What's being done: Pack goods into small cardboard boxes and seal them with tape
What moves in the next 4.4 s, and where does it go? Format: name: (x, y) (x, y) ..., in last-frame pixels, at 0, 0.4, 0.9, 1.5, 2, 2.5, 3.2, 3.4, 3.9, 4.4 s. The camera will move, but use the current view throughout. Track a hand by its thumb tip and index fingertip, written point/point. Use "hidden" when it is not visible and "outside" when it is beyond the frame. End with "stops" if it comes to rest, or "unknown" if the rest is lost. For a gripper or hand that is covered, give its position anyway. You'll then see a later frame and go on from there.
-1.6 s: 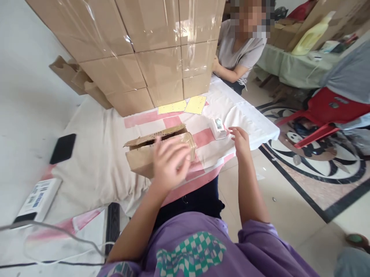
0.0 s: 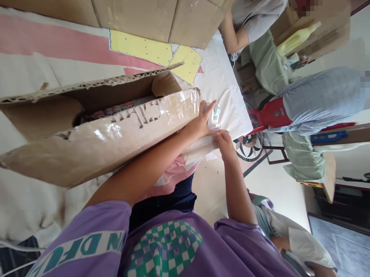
small cardboard box: (104, 131) (104, 131) (104, 131) (104, 131) (104, 131) (104, 131) (104, 131) (104, 131) (144, 113) (142, 111)
strip of clear tape: hidden (219, 141) (203, 172) (168, 201) (52, 228) hidden (98, 237) (113, 243) (186, 103) (155, 100)
left hand: (211, 131)/(214, 102) (208, 134)/(210, 105) (196, 177)/(198, 167) (151, 242)/(154, 230) unknown
right hand: (215, 135)/(215, 140) (229, 144)/(224, 146) (218, 178)/(214, 180) (185, 193)/(175, 185) (182, 165)/(183, 161) (147, 153)/(148, 137) (127, 258)/(118, 220) (127, 260)/(135, 252) (238, 96)/(223, 116) (173, 89)/(179, 95)

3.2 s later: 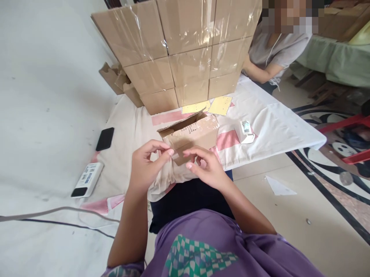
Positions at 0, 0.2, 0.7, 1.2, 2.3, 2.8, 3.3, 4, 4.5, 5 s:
small cardboard box: (190, 135) (190, 135) (191, 134) (187, 134) (184, 140) (182, 139) (182, 136) (184, 138) (239, 134) (270, 83)
strip of clear tape: (177, 153) (180, 156) (204, 120) (196, 125) (197, 128) (197, 127) (199, 125) (198, 131) hidden hidden
left hand: (172, 150)/(169, 149) (174, 148)/(176, 154) (188, 135)/(193, 130) (195, 139)/(194, 131) (194, 140)/(193, 133) (194, 140)/(193, 133) (195, 142)/(193, 134) (189, 147)/(191, 134) (163, 124)/(163, 123) (174, 131)/(171, 129)
right hand: (183, 165)/(181, 157) (183, 161)/(185, 168) (218, 111)/(219, 120) (204, 119)/(207, 121) (204, 126)/(209, 123) (219, 130)/(204, 123) (218, 132)/(204, 125) (205, 140)/(201, 114) (260, 165)/(272, 133) (280, 87)/(309, 76)

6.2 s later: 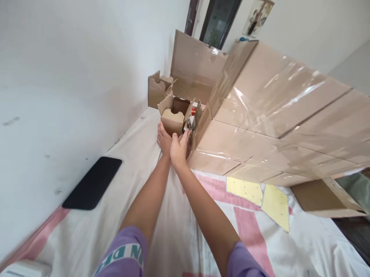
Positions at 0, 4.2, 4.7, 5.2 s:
small cardboard box: (178, 117) outside outside outside
red and white snack packet: (194, 112) outside outside outside
left hand: (177, 132)/(160, 124) outside/(254, 276) unknown
right hand: (176, 133)/(191, 128) outside outside outside

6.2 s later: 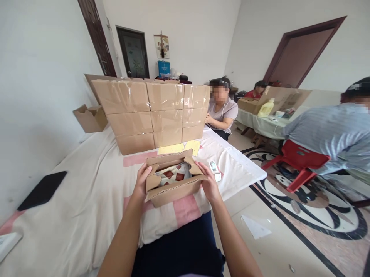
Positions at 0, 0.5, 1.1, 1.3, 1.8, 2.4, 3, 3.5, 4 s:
small cardboard box: (175, 180) (173, 181) (177, 178) (175, 178) (175, 167) (163, 167) stops
left hand: (153, 166)/(154, 163) (148, 165)/(154, 165) (175, 185)/(177, 174) (178, 188)/(181, 174) (182, 178)/(182, 168) (216, 180)/(214, 161) (213, 180)/(212, 165) stops
right hand: (203, 174)/(199, 162) (196, 169)/(198, 161) (197, 170)/(194, 160) (204, 169)/(196, 166) (229, 170)/(223, 172) (216, 168)/(217, 174) (216, 169)/(216, 175) (217, 178)/(219, 184) (218, 177)/(219, 183)

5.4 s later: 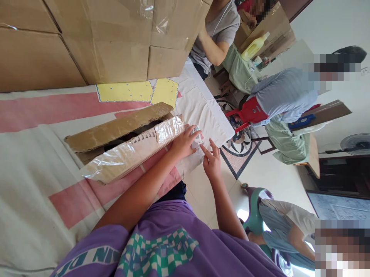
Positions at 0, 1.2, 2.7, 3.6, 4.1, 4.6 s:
right hand: (208, 155)/(200, 145) (201, 139)/(197, 151) (200, 145)/(199, 152) (200, 146)/(198, 152) (201, 149)/(199, 154) (205, 154)/(201, 157)

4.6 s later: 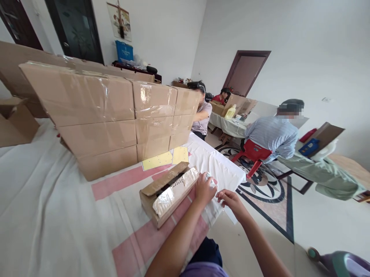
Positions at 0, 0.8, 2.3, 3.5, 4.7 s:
strip of clear tape: (216, 193) (226, 173) (175, 190) (161, 186) (163, 189)
left hand: (215, 187)/(215, 181) (214, 186)/(214, 179) (166, 181)/(163, 183) (158, 187)/(146, 178) (159, 193)/(153, 182)
right hand: (219, 193)/(218, 199) (240, 161)/(239, 165) (192, 176)/(186, 165) (175, 179)/(171, 167) (174, 179)/(171, 168)

